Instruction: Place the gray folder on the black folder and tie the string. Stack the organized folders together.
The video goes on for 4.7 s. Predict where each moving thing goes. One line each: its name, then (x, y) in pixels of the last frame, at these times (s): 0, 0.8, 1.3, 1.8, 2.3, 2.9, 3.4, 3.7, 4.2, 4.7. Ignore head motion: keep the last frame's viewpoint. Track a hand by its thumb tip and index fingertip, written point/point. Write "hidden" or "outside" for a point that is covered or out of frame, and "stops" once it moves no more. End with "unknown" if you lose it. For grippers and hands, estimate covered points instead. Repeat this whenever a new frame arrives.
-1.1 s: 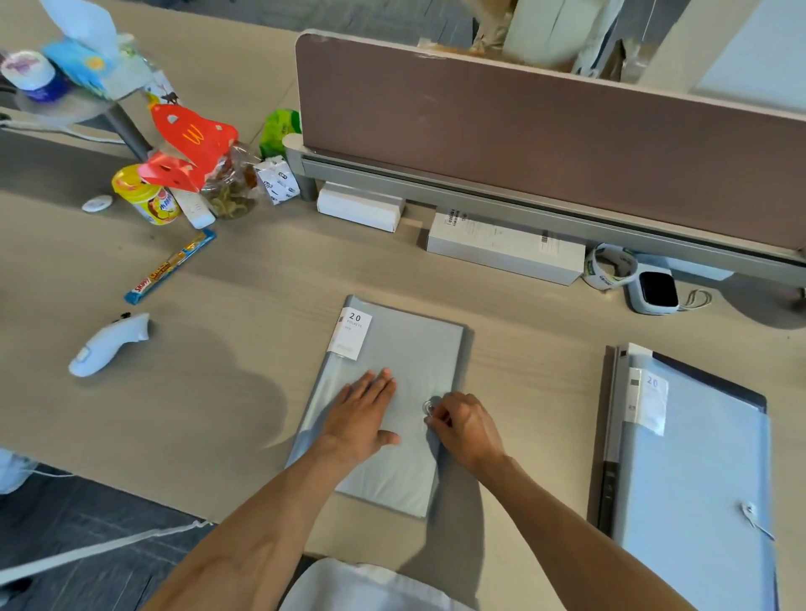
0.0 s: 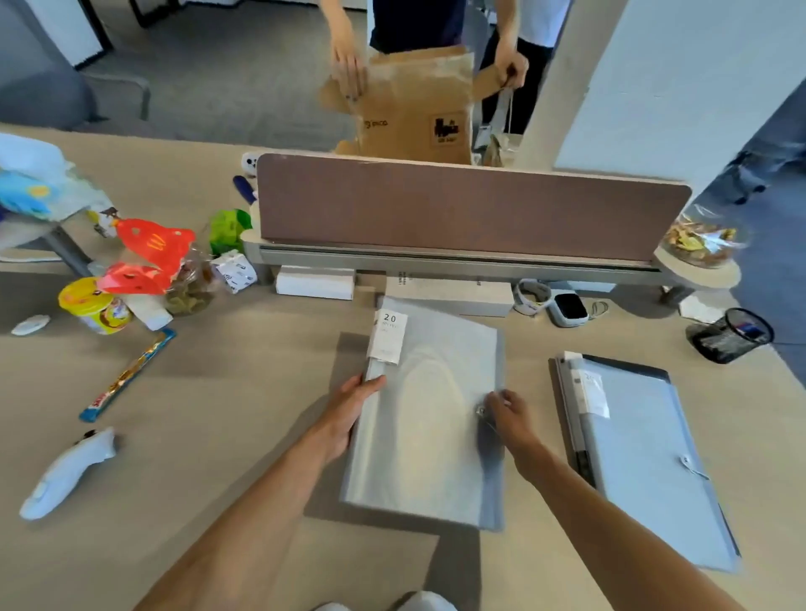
gray translucent folder with white label: (431, 413) (662, 469) (664, 466) (632, 391) (608, 373) (614, 370) (608, 366) (600, 363) (661, 403) (697, 419)
stack of blue-gray and black folders: (645, 454) (645, 454) (665, 472) (642, 384) (631, 311) (634, 311) (625, 302) (618, 305) (664, 407) (702, 422)
left hand: (388, 383)/(389, 380) (629, 443)/(586, 401) (646, 431)/(608, 435) (616, 377)/(587, 341) (568, 370)/(553, 332) (575, 364)/(553, 326) (561, 366)/(546, 323) (550, 375)/(538, 331) (620, 391)/(580, 358) (672, 397)/(624, 382)
right hand: (490, 397)/(488, 403) (712, 456)/(709, 462) (696, 463)/(701, 464) (676, 390)/(681, 379) (663, 372)/(674, 345) (678, 350)/(694, 338) (666, 362)/(677, 345) (643, 375)/(664, 369) (702, 405)/(734, 405) (736, 410)/(747, 410)

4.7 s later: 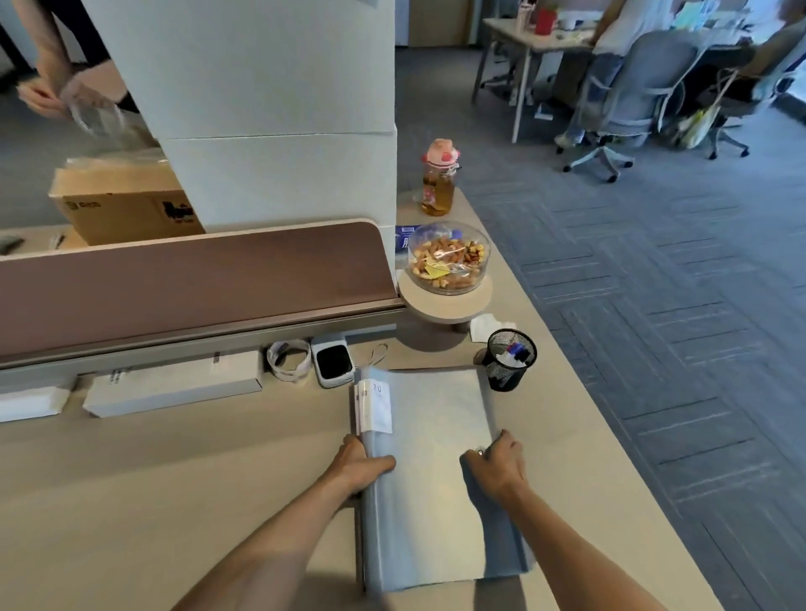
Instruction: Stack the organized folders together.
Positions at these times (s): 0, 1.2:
gray translucent folder with white label: (435, 476) (441, 443)
stack of blue-gray and black folders: (435, 481) (443, 447)
left hand: (396, 462)/(365, 447) (406, 430)/(361, 399)
right hand: (471, 455)/(494, 446) (480, 417)/(494, 418)

